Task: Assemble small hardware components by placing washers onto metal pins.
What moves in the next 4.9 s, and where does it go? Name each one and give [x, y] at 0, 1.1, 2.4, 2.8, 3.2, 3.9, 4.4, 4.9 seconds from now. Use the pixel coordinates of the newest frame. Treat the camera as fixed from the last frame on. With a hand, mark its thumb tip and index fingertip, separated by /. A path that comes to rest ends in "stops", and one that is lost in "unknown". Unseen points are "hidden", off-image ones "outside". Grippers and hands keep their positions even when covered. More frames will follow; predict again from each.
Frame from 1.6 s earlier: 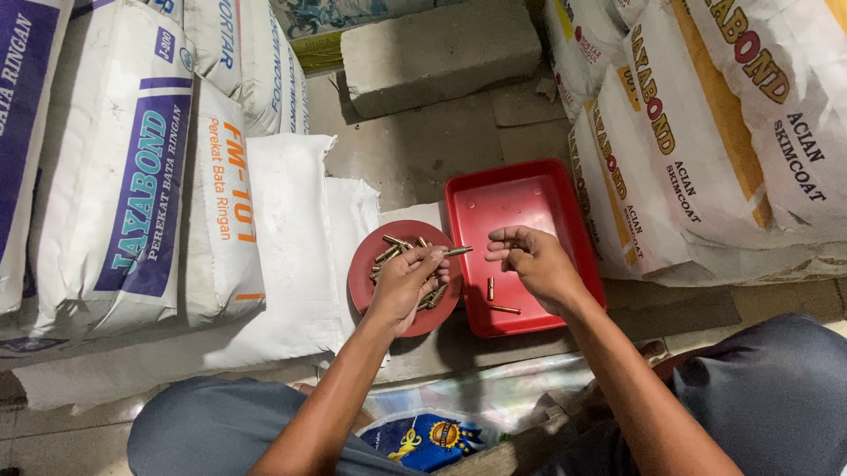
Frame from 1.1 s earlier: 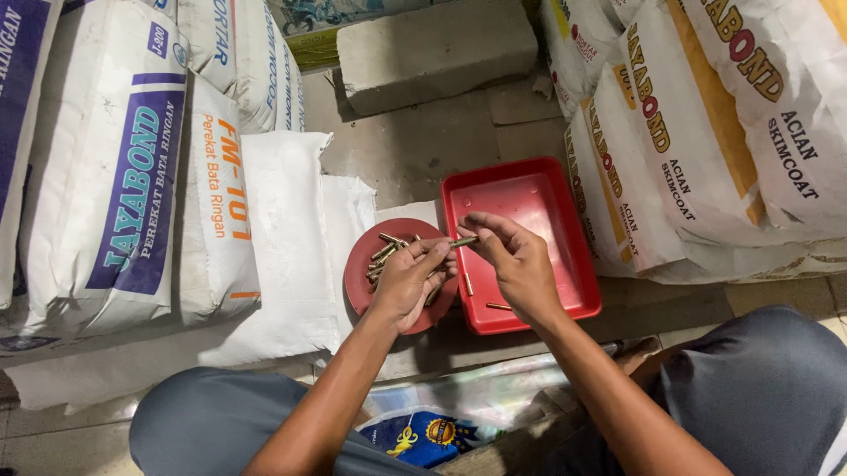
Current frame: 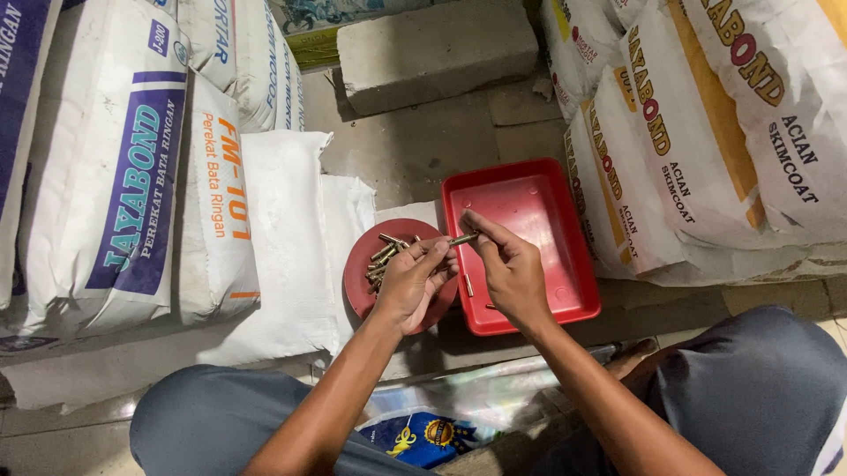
brass sleeved anchor pin: [462, 239] [465, 253] [511, 254] hidden hidden hidden hidden hidden
brass sleeved anchor pin: hidden hidden hidden [452, 251] [473, 237] [484, 259] stops
left hand: [443, 244]/[449, 240] [459, 256]/[459, 251] [408, 280]/[408, 269] [443, 253]/[444, 247] [476, 244]/[478, 240] [479, 254]/[481, 275] [477, 248]/[470, 276] [478, 254]/[471, 279]
right hand: [481, 239]/[468, 212] [479, 249]/[473, 242] [442, 293]/[436, 285] [462, 259]/[457, 255] [477, 257]/[482, 247] [490, 252]/[491, 272] [498, 254]/[493, 252] [495, 251]/[491, 261]

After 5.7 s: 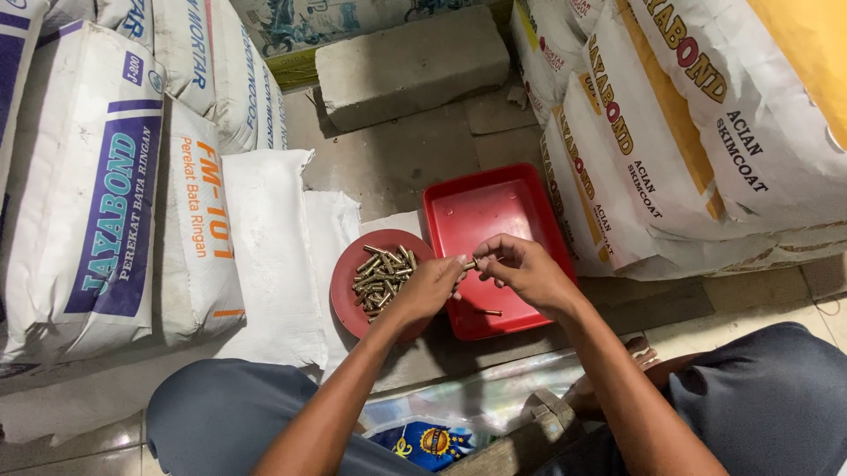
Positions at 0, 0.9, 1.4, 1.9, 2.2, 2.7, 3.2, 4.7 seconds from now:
brass sleeved anchor pin: hidden hidden hidden [490, 263] [479, 277] hidden hidden [480, 295]
brass sleeved anchor pin: [470, 264] [474, 265] [470, 262] [452, 253] [449, 258] [452, 258] [444, 257] [469, 257]
left hand: [462, 257]/[458, 284] [467, 262]/[462, 287] [467, 254]/[472, 274] [448, 241]/[461, 254] [444, 247]/[457, 256] [448, 247]/[455, 264] [440, 248]/[450, 264] [472, 238]/[472, 264]
right hand: [480, 265]/[477, 256] [481, 265]/[478, 260] [475, 260]/[470, 256] [498, 275]/[494, 260] [488, 287]/[483, 274] [466, 310]/[452, 275] [479, 304]/[461, 285] [476, 259]/[468, 250]

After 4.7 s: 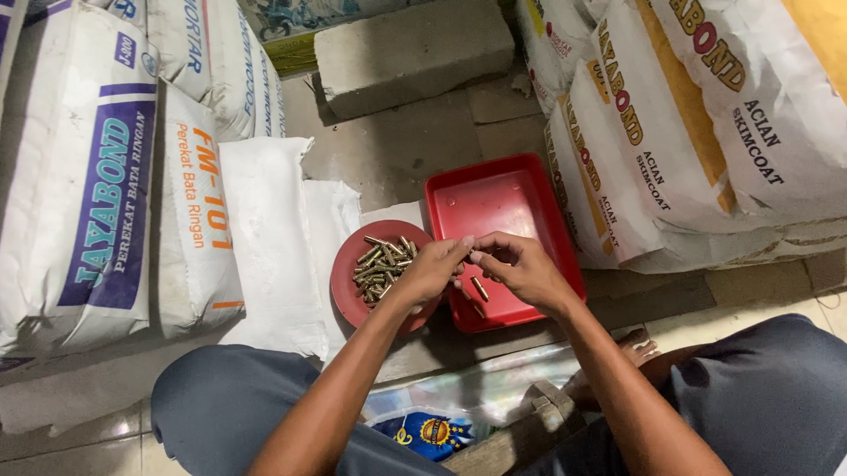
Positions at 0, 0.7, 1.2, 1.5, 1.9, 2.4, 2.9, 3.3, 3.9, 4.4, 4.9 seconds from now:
brass sleeved anchor pin: [468, 253] [476, 252] [477, 252] [480, 253] [481, 252] [482, 251] [481, 251] [483, 252] [490, 247] [487, 255] [487, 255]
left hand: [472, 233]/[471, 260] [472, 250]/[476, 257] [472, 244]/[473, 256] [472, 247]/[474, 255] [474, 244]/[477, 253] [473, 244]/[476, 250] [471, 245]/[473, 250] [473, 244]/[476, 249] [476, 240]/[484, 229] [420, 271]/[414, 260] [401, 292]/[403, 277]
right hand: [475, 256]/[468, 246] [484, 254]/[482, 241] [488, 250]/[488, 240] [489, 248]/[488, 247] [492, 250]/[491, 239] [495, 243]/[497, 227] [493, 254]/[491, 244] [497, 240]/[495, 240] [499, 240]/[506, 219] [429, 291]/[416, 266] [426, 274]/[418, 272]

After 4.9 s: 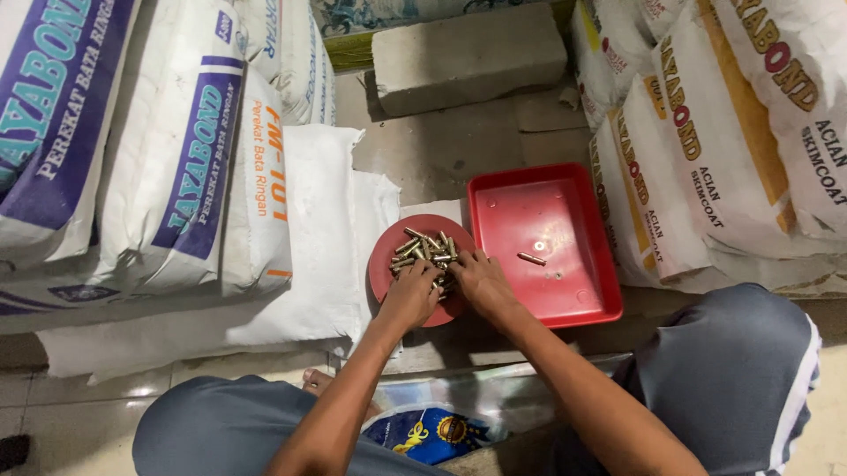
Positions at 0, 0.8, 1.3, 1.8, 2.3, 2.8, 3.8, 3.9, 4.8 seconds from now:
brass sleeved anchor pin: hidden [500, 249] [537, 251] [533, 256] [531, 259] [527, 249] [521, 246] [519, 249] [516, 241]
left hand: [437, 288]/[439, 274] [496, 262]/[501, 259] [521, 253]/[533, 257] [527, 259]/[531, 258] [525, 257]/[527, 263] [514, 244]/[520, 262] [509, 241]/[506, 255] [511, 241]/[507, 261] [505, 232]/[504, 254]
right hand: [461, 274]/[452, 272] [506, 241]/[509, 246] [554, 251]/[549, 252] [554, 262]/[550, 264] [549, 253]/[546, 283] [556, 237]/[546, 259] [536, 243]/[526, 256] [531, 243]/[523, 265] [535, 236]/[530, 241]

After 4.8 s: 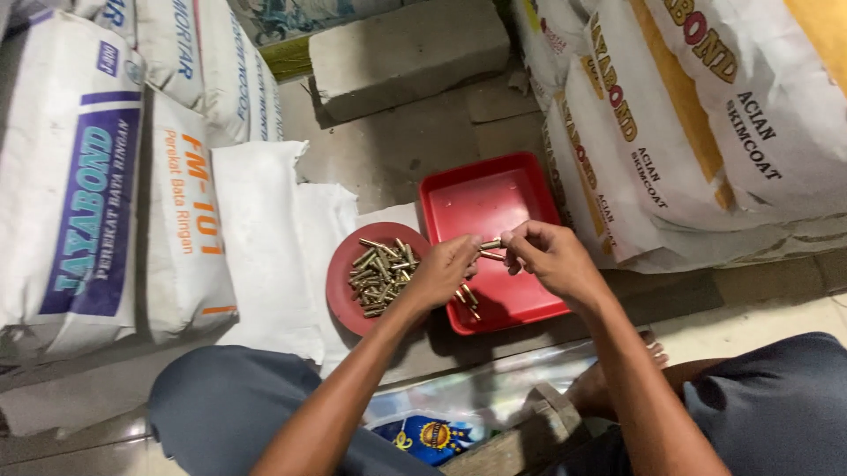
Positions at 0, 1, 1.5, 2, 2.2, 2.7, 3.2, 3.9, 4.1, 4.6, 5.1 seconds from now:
brass sleeved anchor pin: [490, 245] [493, 240] [491, 235] [491, 242] [494, 236] [512, 243] stops
brass sleeved anchor pin: hidden hidden hidden hidden hidden hidden hidden [428, 255] [456, 239] [494, 253] [491, 264]
left hand: [476, 238]/[478, 261] [479, 231]/[477, 260] [473, 229]/[474, 258] [478, 231]/[481, 258] [478, 234]/[479, 259] [465, 249]/[468, 215] [408, 292]/[407, 269] [421, 265]/[425, 257] [447, 247]/[452, 250] [477, 249]/[489, 275] [476, 262]/[473, 292]
right hand: [510, 239]/[505, 245] [509, 239]/[507, 241] [507, 234]/[506, 223] [501, 241]/[497, 234] [511, 233]/[510, 220] [522, 219]/[530, 202] [436, 284]/[422, 275] [440, 248]/[438, 245] [471, 226]/[474, 238] [509, 248]/[506, 240] [507, 252]/[500, 267]

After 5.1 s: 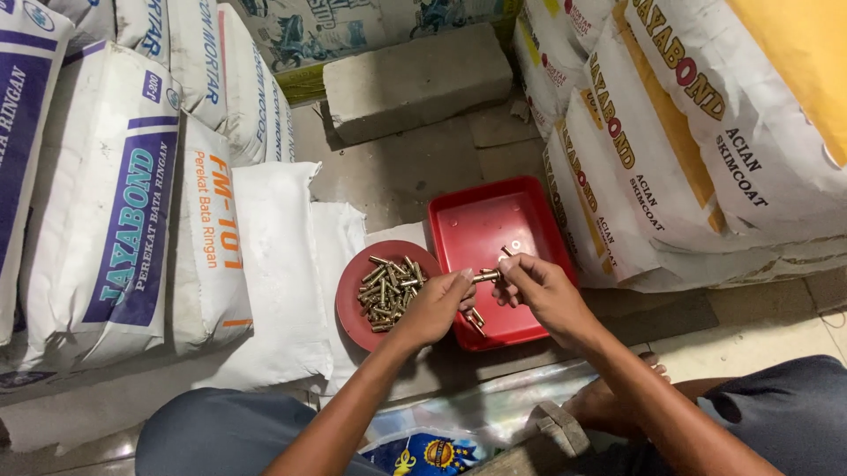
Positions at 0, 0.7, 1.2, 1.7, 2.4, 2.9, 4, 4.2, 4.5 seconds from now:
brass sleeved anchor pin: [486, 276] [489, 273] [486, 267] [497, 269] [496, 263] [493, 265] [515, 252] stops
left hand: [471, 275]/[469, 305] [469, 270]/[468, 298] [468, 268]/[469, 294] [470, 267]/[467, 295] [469, 263]/[467, 289] [467, 263]/[466, 287] [466, 267]/[474, 237] [445, 268]/[450, 249] [419, 313]/[412, 300]
right hand: [501, 266]/[494, 280] [503, 266]/[494, 279] [504, 272]/[498, 258] [502, 266]/[498, 269] [504, 266]/[500, 246] [500, 260]/[502, 229] [516, 247]/[528, 215] [503, 263]/[509, 226] [444, 317]/[436, 304]

